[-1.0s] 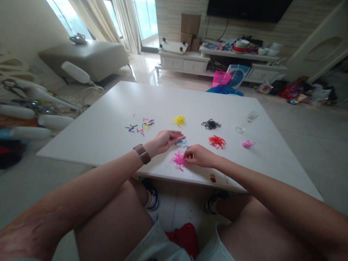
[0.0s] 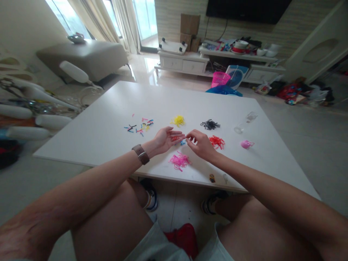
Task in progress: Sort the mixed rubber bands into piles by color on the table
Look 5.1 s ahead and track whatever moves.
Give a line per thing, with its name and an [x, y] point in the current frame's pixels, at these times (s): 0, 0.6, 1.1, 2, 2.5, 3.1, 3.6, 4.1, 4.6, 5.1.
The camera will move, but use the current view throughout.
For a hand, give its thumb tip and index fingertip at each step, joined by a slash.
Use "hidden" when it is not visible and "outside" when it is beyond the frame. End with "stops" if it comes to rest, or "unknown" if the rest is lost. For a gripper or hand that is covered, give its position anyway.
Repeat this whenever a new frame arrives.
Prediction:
small bunch of red rubber bands: [176, 138] [190, 143] [218, 140] hidden hidden hidden hidden hidden hidden hidden
left hand: [174, 130]/[182, 131] [184, 131]/[191, 139] [139, 113]/[139, 112] [134, 127]/[134, 127] [137, 130]/[137, 131] [140, 127]/[139, 126] [143, 125]/[141, 124] [140, 124]/[139, 121] [132, 132]/[134, 129] [157, 132]/[158, 124]
right hand: [186, 141]/[184, 141] [191, 141]/[190, 144] [219, 141]/[219, 142] [217, 137]/[218, 137] [216, 138]/[218, 139] [217, 138]/[218, 140] [217, 139]/[218, 140] [218, 139]/[219, 140] [217, 139]/[218, 140] [202, 139]/[202, 140]

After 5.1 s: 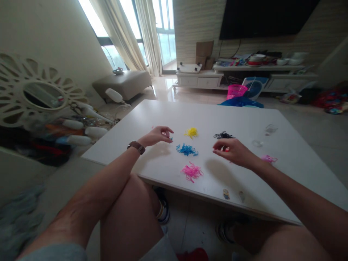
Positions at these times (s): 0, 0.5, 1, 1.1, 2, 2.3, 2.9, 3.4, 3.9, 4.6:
blue rubber bands: [170, 138] [191, 149] [189, 152] [187, 149] [185, 147] hidden hidden hidden hidden hidden
left hand: [172, 142]/[173, 135] [196, 161]/[202, 145] [189, 159]/[195, 148] [188, 156]/[192, 147] [180, 144]/[178, 142] [157, 134]/[157, 133] [151, 140]/[150, 140] [158, 139]/[157, 140] [161, 140]/[159, 140] [162, 141]/[160, 140]
right hand: [214, 151]/[214, 152] [192, 160]/[190, 158] [188, 159]/[189, 158] [187, 156]/[188, 154] [186, 146]/[185, 146] [191, 147]/[190, 146] [212, 153]/[212, 154] [219, 153]/[218, 155] [218, 154]/[217, 157] [218, 156]/[217, 159]

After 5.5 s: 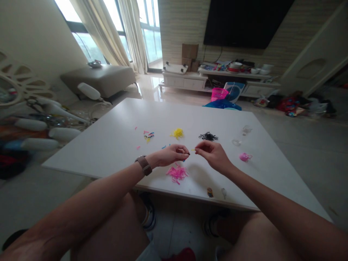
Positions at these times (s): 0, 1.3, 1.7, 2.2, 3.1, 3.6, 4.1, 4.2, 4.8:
black rubber bands: [188, 154] [190, 153] [191, 156] [208, 137] [213, 135] hidden hidden hidden hidden
red rubber band: hidden hidden hidden hidden hidden hidden [189, 155] [189, 155] [204, 154]
right hand: [195, 150]/[196, 151] [192, 160]/[187, 154] [192, 159]/[190, 159] [207, 138]/[208, 139] [214, 134]/[213, 133] [191, 151]/[191, 150] [190, 156]/[191, 156] [192, 156]/[193, 156] [209, 155]/[209, 156]

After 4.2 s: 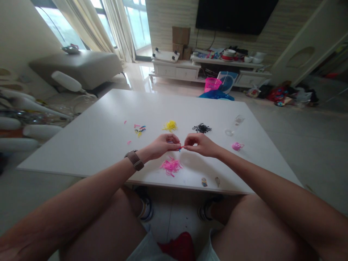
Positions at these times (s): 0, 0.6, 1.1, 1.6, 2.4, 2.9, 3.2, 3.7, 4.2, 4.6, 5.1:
bunch of mixed-color rubber bands: [140, 130] [140, 130] [140, 130] [140, 130] [140, 130] [140, 130] [140, 130] [139, 128] [140, 132] [147, 127] [174, 142]
red rubber band: [182, 147] [198, 146] [199, 145] [210, 143] hidden hidden hidden hidden hidden hidden hidden
left hand: [183, 147]/[178, 144] [178, 152]/[176, 149] [167, 142]/[166, 141] [169, 144]/[168, 142] [175, 159]/[177, 160] [149, 138]/[148, 135] [131, 147]/[128, 145] [145, 135]/[144, 125] [141, 134]/[142, 134] [150, 129]/[149, 125] [176, 142]/[177, 139]
right hand: [185, 148]/[186, 148] [202, 146]/[203, 147] [203, 147]/[204, 147] [213, 144]/[213, 145] [213, 142]/[212, 143] [213, 142]/[213, 144] [212, 142]/[213, 144] [212, 143]/[213, 145] [212, 143]/[213, 145] [208, 143]/[209, 145] [186, 141]/[186, 140]

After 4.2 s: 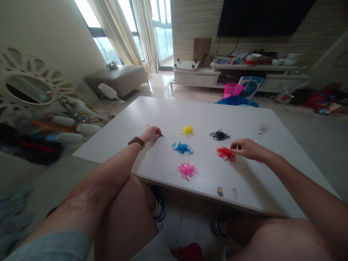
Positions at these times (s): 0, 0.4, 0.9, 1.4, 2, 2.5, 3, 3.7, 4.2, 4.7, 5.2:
bunch of mixed-color rubber bands: [160, 135] [168, 130] [192, 146] [194, 152] [189, 151] [190, 150] [192, 151] [194, 154] [193, 152] [189, 152] [189, 152]
left hand: [161, 137]/[161, 136] [169, 132]/[169, 128] [193, 147]/[194, 144] [198, 152]/[199, 150] [195, 148]/[195, 148] [194, 147]/[194, 147] [195, 148]/[195, 150] [199, 151]/[198, 153] [197, 149]/[196, 150] [194, 147]/[196, 149] [190, 146]/[194, 146]
right hand: [230, 151]/[232, 153] [225, 151]/[227, 153] [203, 147]/[203, 145] [200, 138]/[201, 140] [197, 147]/[196, 146] [199, 147]/[200, 146] [228, 149]/[228, 149] [206, 147]/[205, 148] [204, 142]/[205, 141] [197, 143]/[198, 143] [193, 148]/[194, 150]

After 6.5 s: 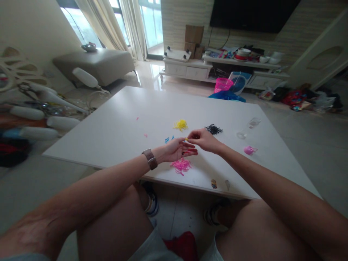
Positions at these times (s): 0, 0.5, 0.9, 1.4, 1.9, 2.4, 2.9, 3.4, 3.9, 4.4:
bunch of mixed-color rubber bands: [188, 150] [183, 144] [184, 146] [191, 147] [189, 150] [187, 152] hidden hidden hidden hidden
yellow rubber bands: [186, 139] [181, 123] hidden hidden hidden hidden hidden hidden hidden hidden
left hand: [188, 141]/[194, 146] [182, 137]/[189, 139] [187, 142]/[192, 141] [190, 147]/[195, 146] [192, 158]/[191, 161] [186, 153]/[194, 146] [185, 156]/[195, 143] [184, 149]/[190, 139] [185, 147]/[190, 135] [184, 136]/[186, 135]
right hand: [188, 140]/[188, 142] [181, 122]/[181, 122] [189, 145]/[188, 146] [193, 147]/[193, 149] [198, 144]/[194, 144] [190, 151]/[188, 152] [190, 153]/[190, 155] [222, 143]/[222, 143] [183, 150]/[182, 153] [188, 139]/[188, 141]

